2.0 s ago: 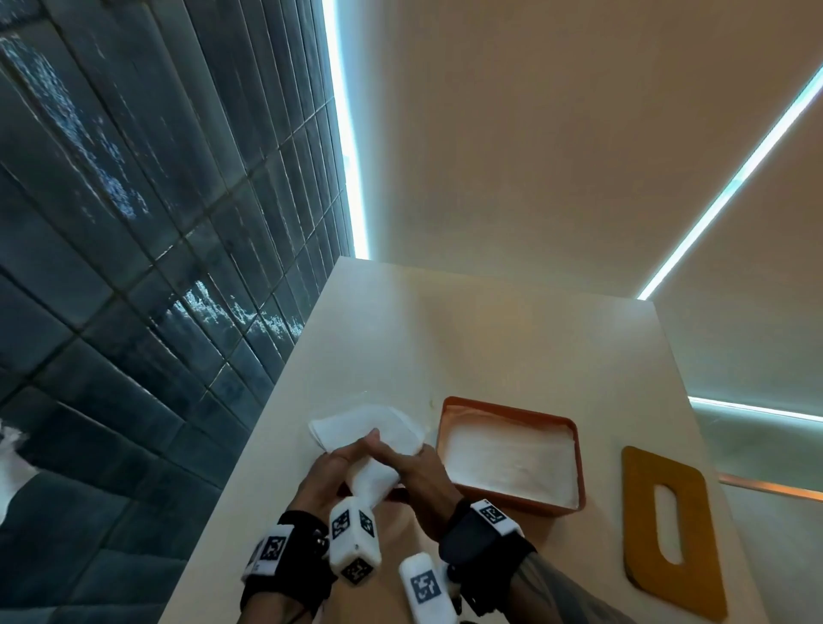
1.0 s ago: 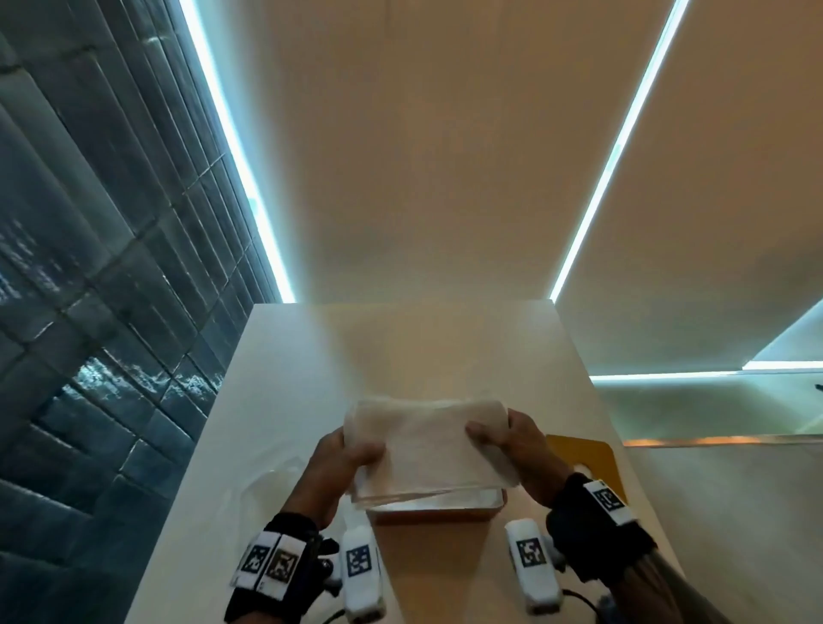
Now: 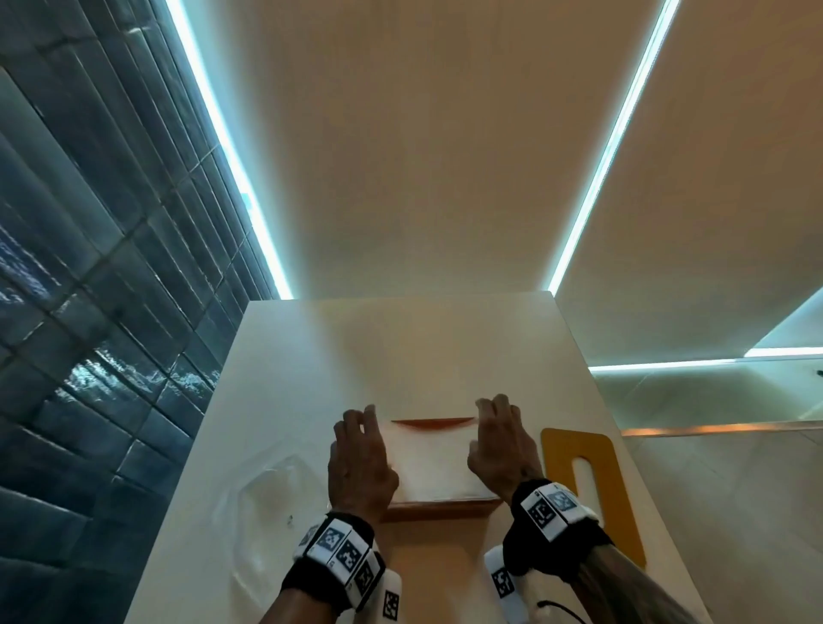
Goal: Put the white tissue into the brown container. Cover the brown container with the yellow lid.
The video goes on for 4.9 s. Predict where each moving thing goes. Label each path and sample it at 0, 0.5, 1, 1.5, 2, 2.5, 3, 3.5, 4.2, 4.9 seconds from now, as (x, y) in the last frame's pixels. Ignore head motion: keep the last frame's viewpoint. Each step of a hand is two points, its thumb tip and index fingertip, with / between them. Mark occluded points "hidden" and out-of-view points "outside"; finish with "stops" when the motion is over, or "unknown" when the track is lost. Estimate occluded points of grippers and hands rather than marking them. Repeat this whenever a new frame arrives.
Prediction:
white tissue stack: (432, 461) (426, 464) (435, 458) (417, 460) (417, 460) (417, 460) (417, 460) (417, 460) (417, 460) (390, 460)
yellow slotted lid: (590, 489) (590, 489) (590, 489) (580, 472) (513, 390) (425, 464) stops
left hand: (381, 468)/(374, 413) (392, 480)/(391, 455) (394, 478)/(397, 459) (443, 478)/(442, 471) (391, 440)/(394, 434) (403, 495)/(387, 441) (405, 509)/(402, 466) (407, 512)/(402, 474) stops
right hand: (478, 440)/(477, 413) (464, 468)/(464, 442) (485, 431)/(489, 437) (539, 496)/(567, 485) (494, 437)/(506, 418) (427, 507)/(433, 486) (430, 502)/(436, 486) (425, 454)/(446, 458) (426, 460)/(444, 459) (439, 463)/(457, 464)

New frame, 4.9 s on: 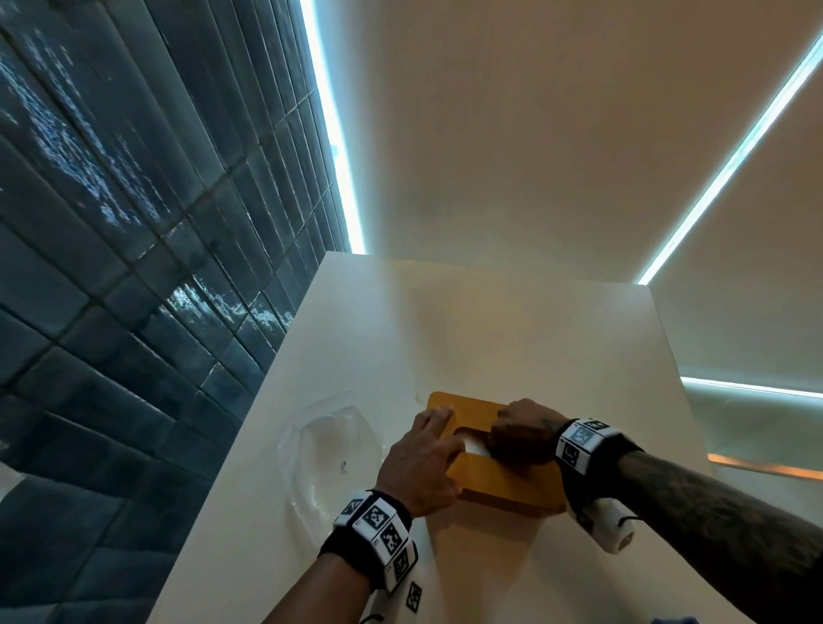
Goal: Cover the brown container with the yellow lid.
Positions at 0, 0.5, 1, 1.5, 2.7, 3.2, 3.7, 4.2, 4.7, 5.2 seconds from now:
white tissue stack: (475, 445) (482, 448) (485, 451) (480, 449) (485, 452) (491, 452) (501, 458) (484, 451) (504, 458) (517, 462)
yellow slotted lid: (492, 450) (503, 455) (506, 456) (499, 456) (501, 458) (502, 457) (505, 460) (502, 459) (507, 464) (512, 473)
left hand: (459, 483)/(461, 451) (464, 487)/(466, 454) (465, 487)/(470, 452) (463, 486)/(468, 454) (463, 489)/(468, 454) (466, 492)/(470, 452) (466, 496)/(475, 454) (465, 495)/(475, 451) (472, 502)/(479, 452) (510, 535)/(488, 444)
right hand: (498, 447)/(517, 453) (513, 456)/(515, 466) (505, 456)/(499, 457) (471, 447)/(520, 448) (515, 468)/(510, 456) (515, 464)/(517, 468) (496, 428)/(495, 428) (504, 454)/(501, 458) (509, 441)/(510, 442) (522, 464)/(527, 462)

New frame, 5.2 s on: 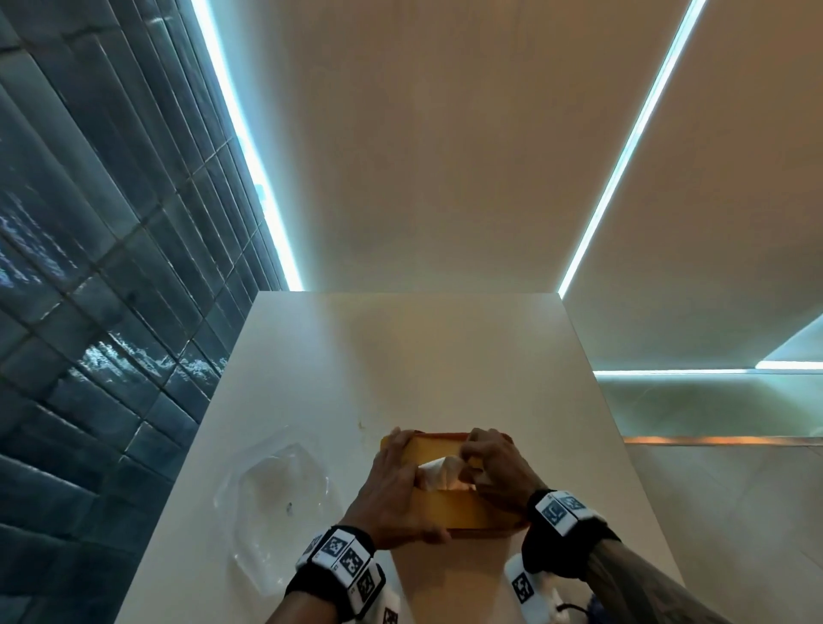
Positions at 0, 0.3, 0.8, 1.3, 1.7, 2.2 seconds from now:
left hand: (453, 541)/(427, 458) (451, 539)/(429, 461) (458, 536)/(426, 448) (426, 466)/(427, 464) (441, 468)/(424, 452) (432, 470)/(424, 459)

